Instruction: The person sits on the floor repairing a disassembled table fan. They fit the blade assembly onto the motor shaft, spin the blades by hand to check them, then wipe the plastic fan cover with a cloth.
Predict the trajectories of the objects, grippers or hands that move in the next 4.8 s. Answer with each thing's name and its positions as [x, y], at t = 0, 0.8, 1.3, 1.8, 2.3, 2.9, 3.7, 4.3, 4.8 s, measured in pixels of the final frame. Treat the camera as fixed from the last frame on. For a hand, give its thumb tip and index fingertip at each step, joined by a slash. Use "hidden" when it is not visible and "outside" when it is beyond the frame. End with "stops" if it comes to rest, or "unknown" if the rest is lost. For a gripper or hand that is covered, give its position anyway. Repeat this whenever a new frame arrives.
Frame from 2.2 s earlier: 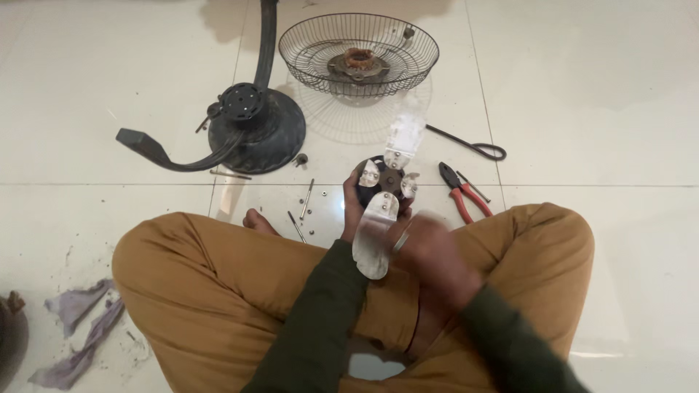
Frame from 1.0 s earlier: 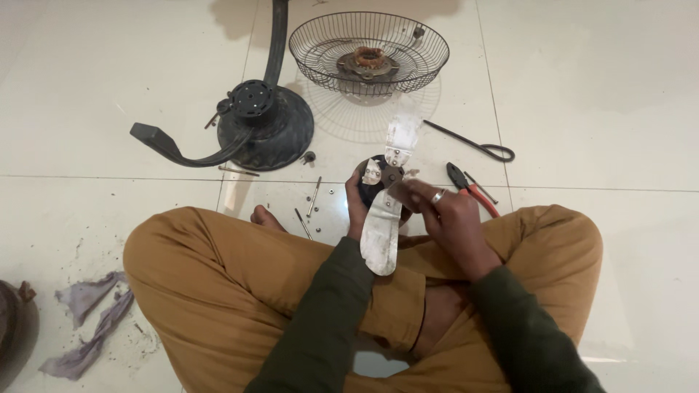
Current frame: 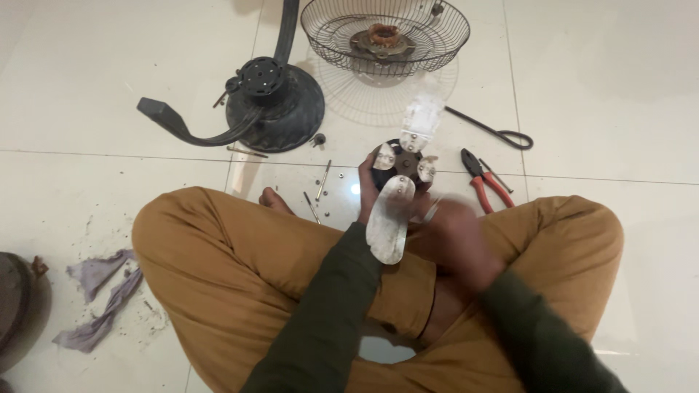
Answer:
fan motor rotor with metal blades: [402, 166] [401, 162] [418, 165] [419, 168] [424, 164] [430, 171] [432, 181] [442, 201] [441, 202]
brown sandpaper piece: [408, 209] [469, 163] [434, 171] [450, 167] [482, 164] [465, 170] [469, 163] [460, 163] [466, 164]
left hand: [369, 153]/[415, 153] [366, 150]/[415, 151] [394, 154]/[423, 160] [402, 157]/[426, 163] [430, 176]/[399, 146] [447, 196]/[419, 152] [450, 212]/[422, 153] [458, 237]/[443, 169] [457, 236]/[432, 169]
right hand: [397, 237]/[390, 209] [477, 166]/[477, 157] [437, 180]/[439, 164] [449, 180]/[444, 165] [475, 166]/[479, 151] [467, 168]/[461, 154] [465, 169]/[467, 158] [461, 165]/[461, 157] [465, 162]/[468, 155]

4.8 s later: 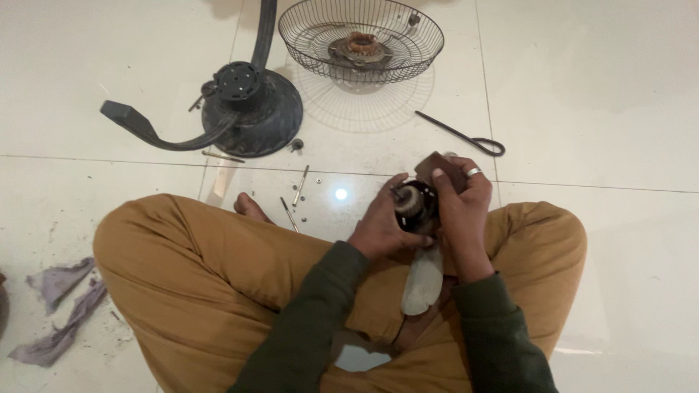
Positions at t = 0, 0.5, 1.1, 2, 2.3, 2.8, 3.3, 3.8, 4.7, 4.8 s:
fan motor rotor with metal blades: [415, 207] [409, 204] [409, 204] [401, 192] [406, 193] [397, 189] [394, 187] [395, 185] [401, 190] [401, 192]
brown sandpaper piece: [438, 170] [432, 172] [428, 165] [430, 169] [436, 170] [421, 177] [423, 190] [428, 181] [435, 177] [419, 185]
left hand: [430, 241]/[406, 175] [427, 231]/[406, 173] [429, 231]/[413, 176] [424, 218]/[393, 160] [430, 216]/[398, 161] [424, 206]/[391, 165] [419, 204]/[389, 165] [421, 204]/[388, 163] [423, 210]/[397, 164] [423, 206]/[401, 164]
right hand: [437, 169]/[440, 161] [431, 174]/[435, 166] [434, 165]/[437, 156] [432, 178]/[435, 175] [435, 178]/[440, 174] [420, 185]/[424, 168] [422, 188]/[428, 178] [430, 187]/[434, 177] [428, 184]/[433, 175] [423, 186]/[429, 173]

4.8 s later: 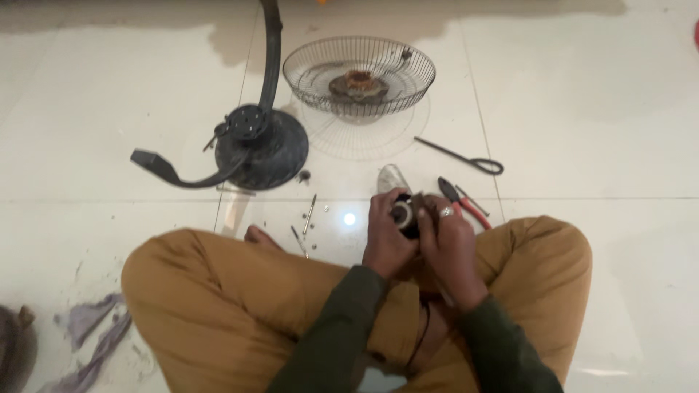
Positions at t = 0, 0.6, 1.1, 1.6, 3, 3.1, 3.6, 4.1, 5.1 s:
fan motor rotor with metal blades: [405, 214] [404, 211] [417, 223] [429, 214] [410, 205] [415, 209] [420, 218] [417, 220] [445, 153]
brown sandpaper piece: [422, 206] [446, 199] [441, 200] [455, 195] [443, 193] [452, 204] [500, 228] hidden hidden
left hand: [427, 226]/[403, 187] [429, 231]/[397, 187] [428, 248]/[416, 191] [424, 217]/[389, 162] [374, 203]/[408, 197] [377, 206]/[412, 197] [378, 207]/[412, 190] [373, 205]/[419, 197] [387, 106]/[385, 74]
right hand: [425, 207]/[430, 195] [441, 203]/[445, 194] [445, 205]/[444, 198] [461, 201]/[446, 191] [456, 203]/[447, 202] [465, 200]/[461, 200] [516, 204]/[525, 182] [433, 236]/[419, 201] [475, 162]/[494, 139]

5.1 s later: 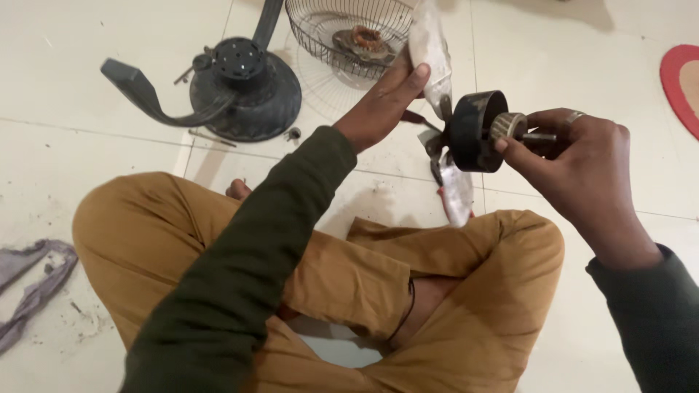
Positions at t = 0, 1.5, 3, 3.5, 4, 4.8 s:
fan motor rotor with metal blades: [472, 133] [441, 183] [405, 197] [401, 195] [380, 206] [445, 183]
brown sandpaper piece: hidden [445, 252] [403, 254] hidden hidden hidden
left hand: [421, 71]/[418, 35] [350, 132]/[347, 93] [406, 210]/[399, 194] [398, 207]/[379, 145] [362, 177]/[363, 152] [349, 108]/[393, 112]
right hand: [506, 147]/[526, 127] [471, 191]/[441, 197] [452, 203]/[399, 207] [436, 204]/[393, 203] [373, 235]/[394, 180] [426, 214]/[501, 163]

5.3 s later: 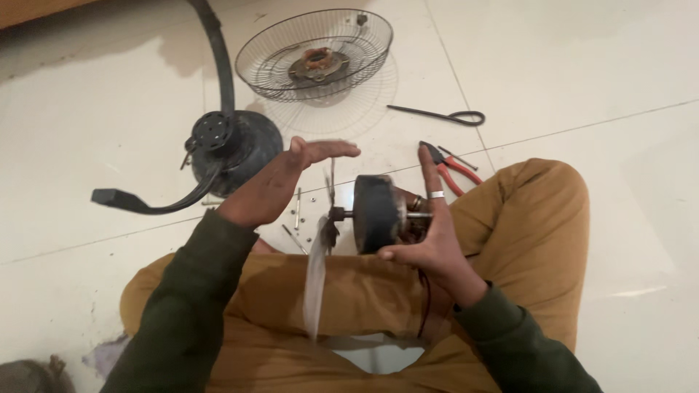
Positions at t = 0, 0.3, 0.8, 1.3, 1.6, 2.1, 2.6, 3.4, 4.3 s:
fan motor rotor with metal blades: [371, 214] [404, 183] [386, 210] [409, 179] [379, 213] [395, 192] [390, 211] [390, 209] [390, 205]
left hand: [297, 144]/[354, 153] [264, 205]/[327, 192] [274, 195]/[325, 138] [252, 248]/[322, 204] [282, 204]/[316, 153] [274, 299]/[316, 198] [262, 192]/[303, 137] [314, 177]/[325, 124] [356, 213]/[333, 124]
right hand: [381, 254]/[425, 150] [403, 227]/[469, 132] [395, 252]/[450, 139] [416, 218]/[460, 143] [397, 246]/[426, 153] [404, 220]/[455, 146] [417, 233]/[427, 156] [414, 225]/[422, 161] [407, 225]/[428, 157]

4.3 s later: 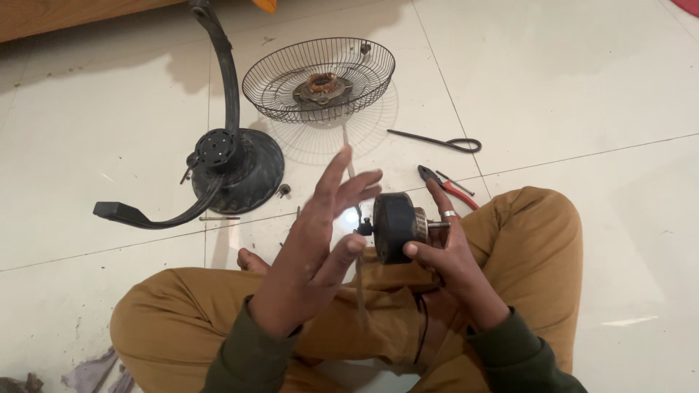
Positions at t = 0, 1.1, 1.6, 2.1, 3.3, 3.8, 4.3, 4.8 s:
fan motor rotor with metal blades: [391, 227] [401, 234] [430, 204] [421, 222] [409, 240] [432, 206] [427, 215] [417, 222]
left hand: [365, 236]/[343, 148] [333, 239]/[349, 130] [387, 336]/[403, 248] [361, 188]/[347, 137] [334, 248]/[343, 168] [404, 340]/[391, 237] [369, 293]/[374, 242] [309, 232]/[366, 206]
right hand: [407, 248]/[428, 181] [436, 251]/[434, 186] [465, 214]/[444, 222] [464, 240]/[434, 205] [433, 233]/[433, 201] [453, 232]/[439, 206] [454, 222]/[429, 207] [453, 228]/[436, 184]

